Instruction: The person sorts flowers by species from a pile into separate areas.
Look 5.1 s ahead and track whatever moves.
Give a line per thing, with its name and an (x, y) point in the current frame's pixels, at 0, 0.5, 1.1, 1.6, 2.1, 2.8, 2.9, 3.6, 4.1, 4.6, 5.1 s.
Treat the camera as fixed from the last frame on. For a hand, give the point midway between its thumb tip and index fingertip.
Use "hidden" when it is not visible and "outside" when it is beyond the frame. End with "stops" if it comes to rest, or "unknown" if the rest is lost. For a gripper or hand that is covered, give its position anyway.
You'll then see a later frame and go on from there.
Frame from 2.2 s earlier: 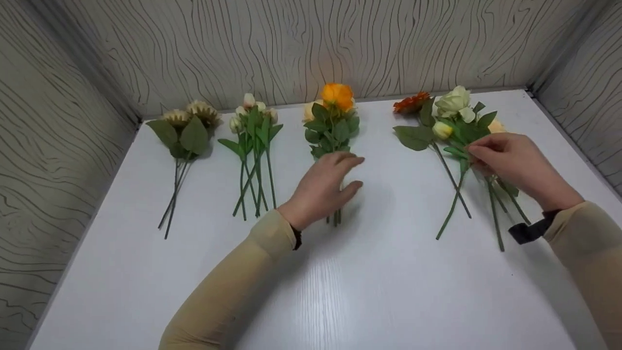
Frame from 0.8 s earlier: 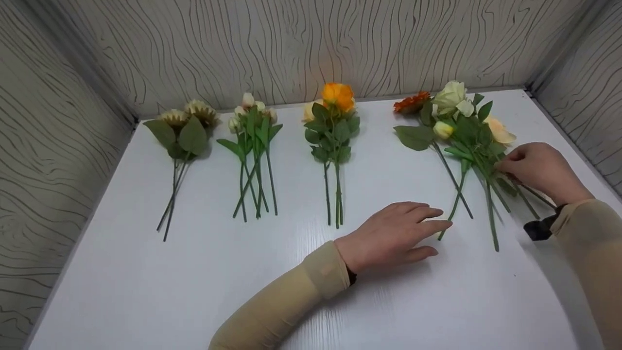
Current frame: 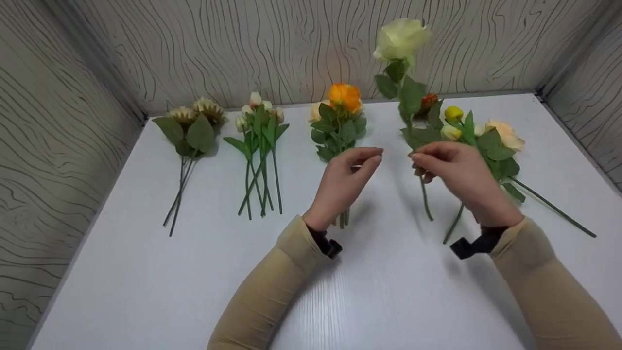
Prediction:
white rose: (408, 117) (372, 138) (363, 131) (347, 132) (334, 135) (360, 134) (366, 139) (369, 148) stops
bright yellow tulip: (473, 144) (473, 144) (473, 144) (473, 144) (473, 144) (473, 144) (473, 144) (473, 144) (473, 144) (473, 144) (484, 156)
left hand: (391, 165) (384, 168) (375, 161) (357, 158) (342, 155) (359, 158) (364, 162) (365, 173) (388, 175) (450, 235) (464, 261)
right hand: (421, 165) (384, 185) (374, 197) (384, 182) (387, 181) (394, 174) (394, 174) (395, 174) (463, 152) (496, 173) (496, 186)

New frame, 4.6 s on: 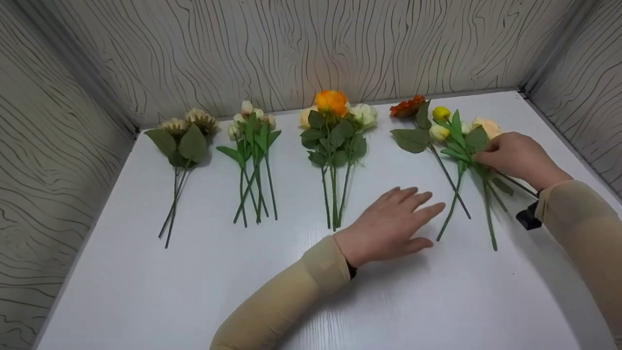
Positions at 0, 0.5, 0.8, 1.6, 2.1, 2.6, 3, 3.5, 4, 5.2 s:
bright yellow tulip: (469, 157) (463, 156) (465, 156) (386, 147) (355, 150) (354, 147) (318, 135) (275, 150) (280, 147) (282, 149)
left hand: (443, 233) (457, 257) (452, 248) (380, 169) (371, 166) (366, 162) (322, 156) (279, 168) (282, 175) (286, 181)
right hand: (485, 170) (485, 182) (489, 181) (405, 177) (372, 194) (368, 202) (372, 194) stops

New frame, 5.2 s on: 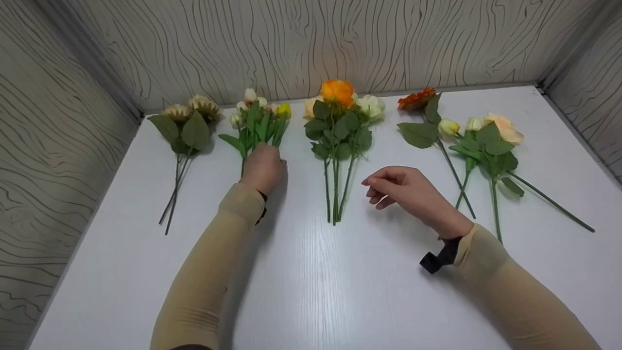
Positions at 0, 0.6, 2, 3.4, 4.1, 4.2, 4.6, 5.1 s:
bright yellow tulip: (277, 141) (279, 154) stops
peach rose: (493, 167) (493, 167) (502, 164) (372, 136) (349, 142) (350, 144) (348, 148) (348, 149)
left hand: (287, 172) (304, 159) (456, 235) (377, 159) (352, 154) (353, 157) (351, 159) (355, 153)
right hand: (373, 192) (414, 185) (500, 203) (384, 194) (395, 184) (395, 184) (394, 186) (422, 177)

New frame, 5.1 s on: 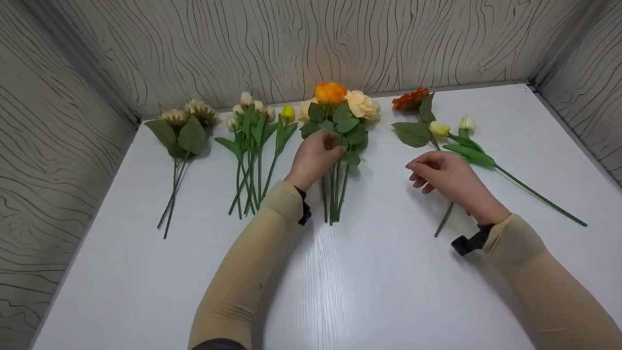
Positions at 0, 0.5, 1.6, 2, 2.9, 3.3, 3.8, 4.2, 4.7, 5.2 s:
pale yellow tulip: (498, 166) (498, 166) (497, 161) (444, 145) (361, 138) (325, 128) (262, 146) stops
left hand: (351, 153) (429, 185) (445, 220) (406, 182) (377, 167) (337, 154) (273, 161) (274, 167) (275, 165) (319, 155)
right hand: (417, 175) (515, 168) (537, 197) (473, 186) (379, 193) (382, 190) (383, 189) (383, 190) (385, 188) (435, 166)

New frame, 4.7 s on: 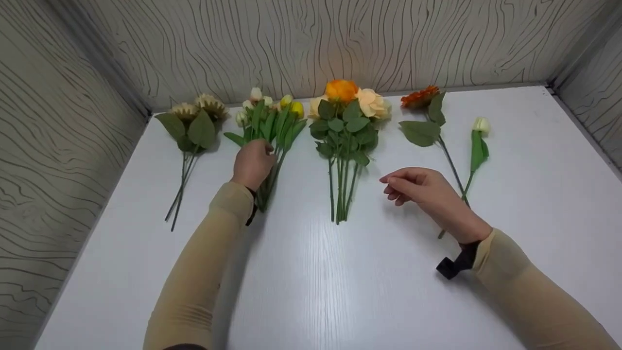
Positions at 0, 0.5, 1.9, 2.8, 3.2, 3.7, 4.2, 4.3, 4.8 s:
white tulip: (472, 172) (472, 172) (476, 158) (396, 146) (392, 147) (287, 135) (262, 148) stops
left hand: (283, 162) (328, 153) (435, 223) (393, 206) (386, 203) (295, 171) (271, 175) (272, 175) (273, 168)
right hand: (393, 190) (446, 168) (479, 168) (400, 163) (398, 164) (396, 164) (392, 169) (392, 169) (406, 161)

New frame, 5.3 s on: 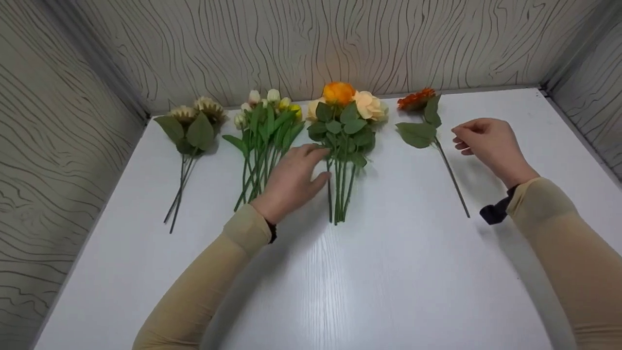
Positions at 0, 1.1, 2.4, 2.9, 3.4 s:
dark orange sunflower: (437, 143) (450, 135) (372, 133) (185, 138) hidden
left hand: (338, 171) (419, 225) (358, 199) (196, 189) unknown
right hand: (457, 141) (453, 151) (378, 159) (417, 162) unknown

